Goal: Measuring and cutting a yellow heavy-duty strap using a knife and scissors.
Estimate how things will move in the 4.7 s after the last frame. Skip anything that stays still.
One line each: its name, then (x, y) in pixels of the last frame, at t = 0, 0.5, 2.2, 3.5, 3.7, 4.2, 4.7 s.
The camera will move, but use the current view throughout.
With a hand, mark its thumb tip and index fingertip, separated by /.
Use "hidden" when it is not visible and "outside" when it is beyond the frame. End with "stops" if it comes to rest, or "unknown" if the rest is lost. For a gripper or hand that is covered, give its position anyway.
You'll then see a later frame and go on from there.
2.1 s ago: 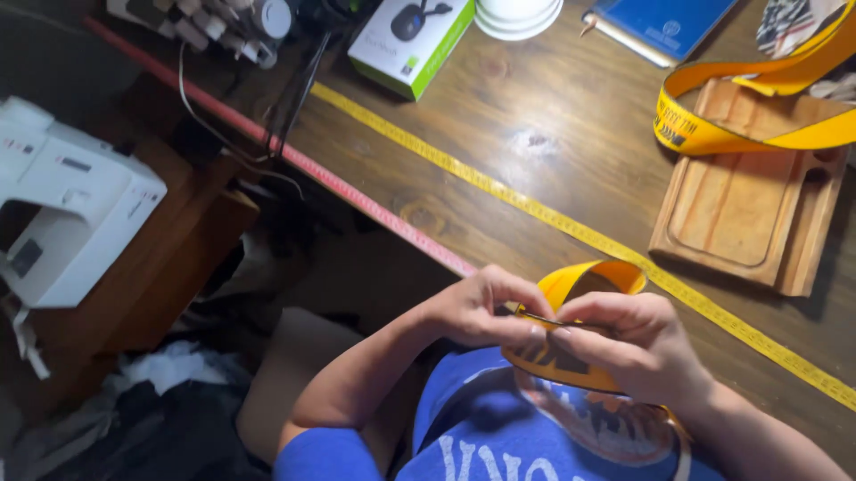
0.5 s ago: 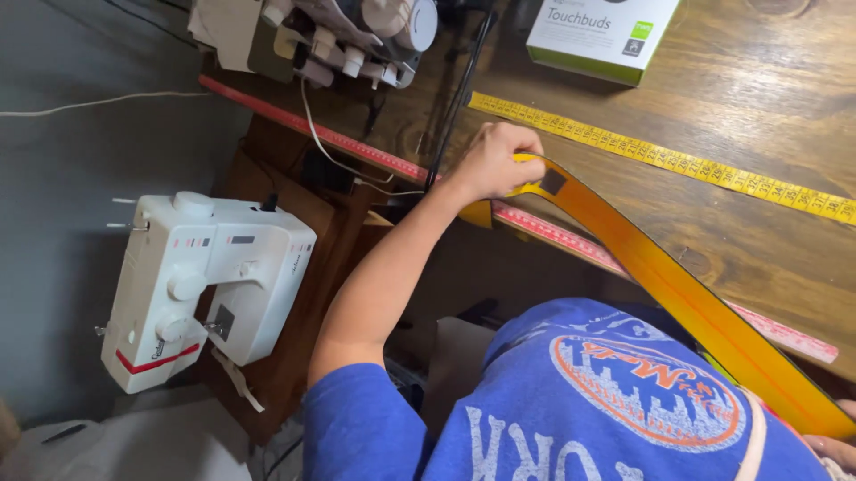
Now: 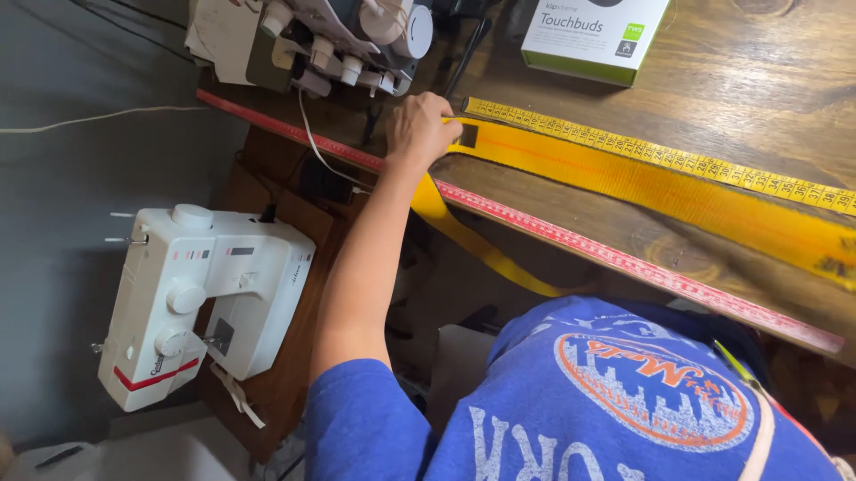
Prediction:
yellow heavy-duty strap: (669, 194) (667, 187) outside outside outside outside outside
left hand: (455, 124)/(454, 120) (451, 111)/(442, 103) unknown

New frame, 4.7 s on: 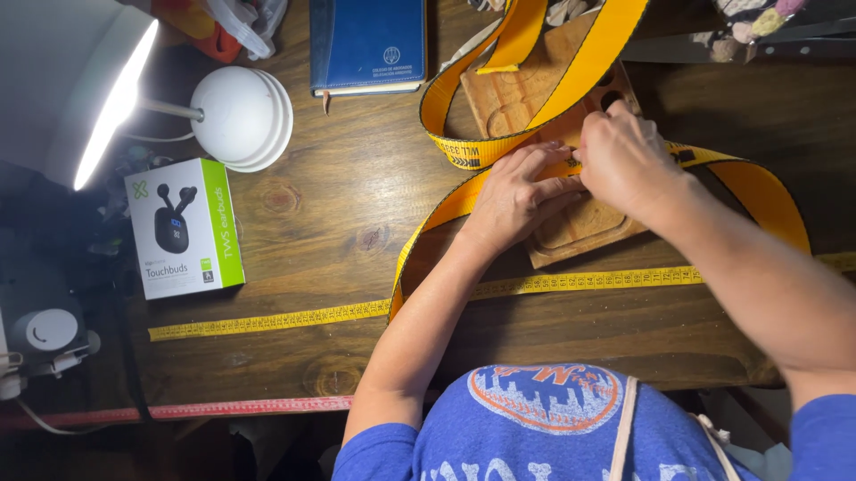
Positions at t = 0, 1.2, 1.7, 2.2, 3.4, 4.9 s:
yellow heavy-duty strap: (568, 166) (587, 169) (594, 168) (586, 174) (581, 186) (568, 192)
kitchen knife with dark handle: (742, 51) (742, 51) (736, 118) (730, 182) (479, 256) (480, 194)
left hand: (579, 191)/(583, 179) (573, 196)/(577, 184) (576, 197)/(574, 182) (561, 209)/(574, 191) (555, 219)/(567, 202) (553, 217)/(557, 208)

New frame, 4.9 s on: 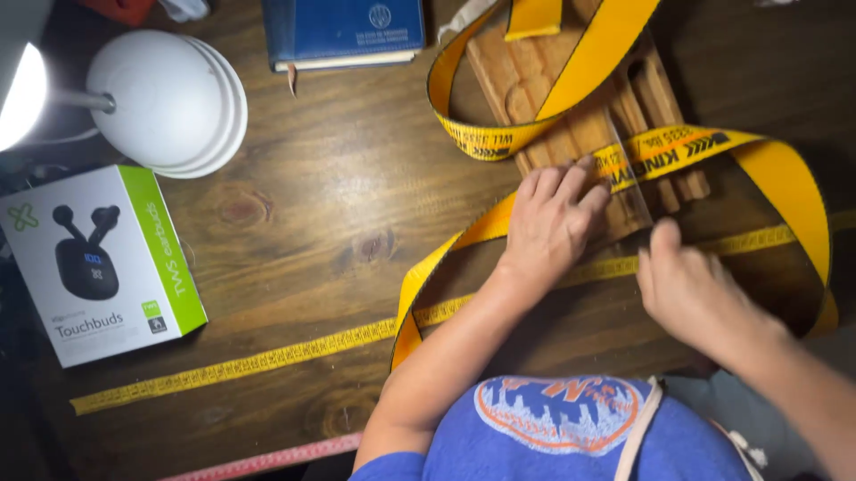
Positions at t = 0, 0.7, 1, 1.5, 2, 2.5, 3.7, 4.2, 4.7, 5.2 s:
yellow heavy-duty strap: (615, 163) (613, 153) (612, 159) (642, 145) (614, 152) (620, 151) (687, 186) (701, 191) (702, 167) (701, 165)
kitchen knife with dark handle: (634, 187) (631, 178) (620, 135) (625, 131) (618, 133) (622, 134) (791, 98) stops
left hand: (598, 192)/(602, 181) (595, 194)/(601, 179) (581, 159)/(590, 119) (586, 158)/(592, 132) (608, 185)/(604, 155) (609, 181)/(606, 156) (684, 203)/(696, 189) (710, 201)/(715, 178) (704, 172)/(707, 158) (712, 176)/(717, 153)
right hand: (644, 233)/(667, 192) (643, 247)/(662, 236) (634, 188)/(644, 182) (635, 192)/(649, 181) (637, 211)/(646, 204) (638, 217)/(654, 210) unknown

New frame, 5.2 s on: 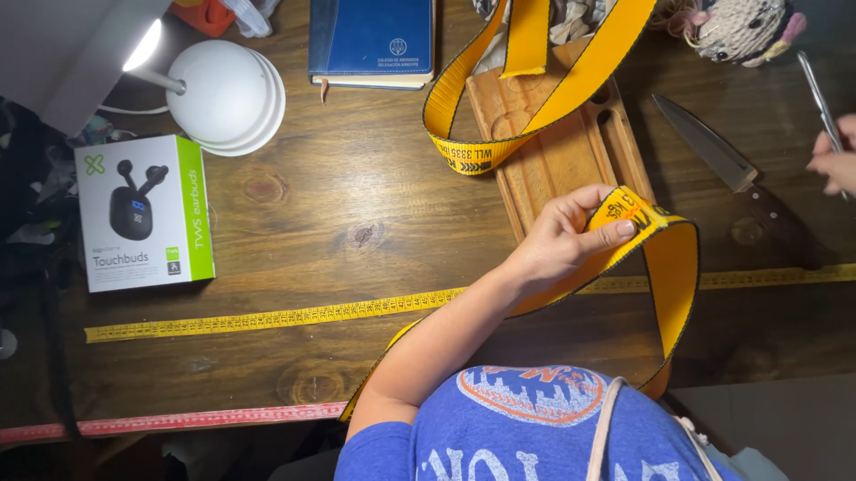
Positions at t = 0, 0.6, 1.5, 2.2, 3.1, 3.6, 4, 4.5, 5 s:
yellow heavy-duty strap: (626, 220) (628, 242) (637, 260) (631, 265) (630, 275) (627, 274) (632, 283) (632, 287) (624, 300)
metal scissors: (825, 118) (740, 382) (684, 331) (675, 324) (665, 313) stops
left hand: (633, 229)/(640, 213) (625, 238)/(639, 227) (642, 256)/(636, 247) (639, 263)/(639, 253) (638, 272)/(644, 265) (636, 268)/(643, 261) (643, 278)/(649, 271) (644, 281)/(649, 277) (639, 291)/(646, 291)
right hand: (811, 164)/(818, 156) outside/(738, 401) (705, 375)/(672, 347) (685, 365)/(673, 360) (667, 354)/(662, 343) (689, 355)/(672, 348) (683, 357)/(662, 342) (666, 350)/(662, 336) (724, 376)/(659, 343)

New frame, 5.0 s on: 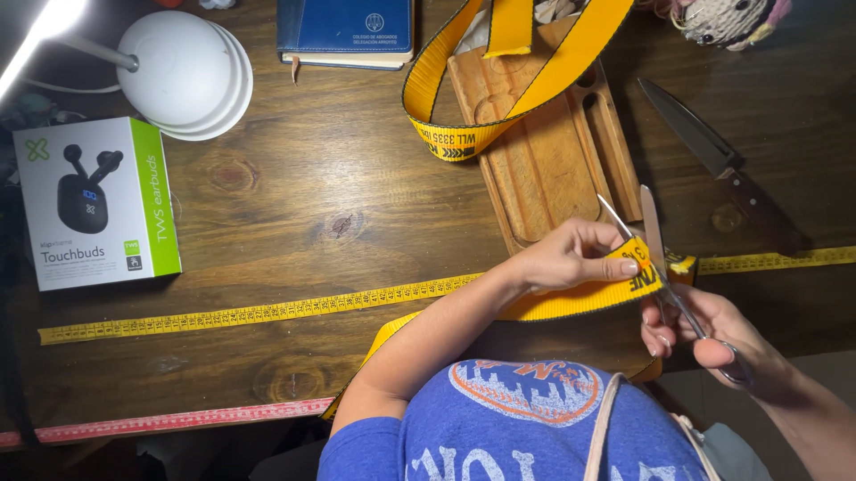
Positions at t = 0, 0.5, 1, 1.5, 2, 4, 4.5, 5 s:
yellow heavy-duty strap: (618, 281) (618, 283) (617, 289) (612, 275) (602, 263) (136, 480) (337, 141) outside
metal scissors: (669, 287) (665, 294) (666, 298) (793, 178) (764, 117) hidden hidden (765, 111)
left hand: (633, 272)/(639, 271) (632, 275)/(626, 276) (637, 280)/(632, 286) (627, 265)/(630, 264) (626, 250)/(617, 257) (324, 438)/outside (338, 375)/(311, 368) outside
right hand: (720, 355)/(651, 323) (693, 360)/(647, 325) (685, 353)/(641, 325) (739, 253)/(748, 209) (769, 153)/(775, 123) unknown

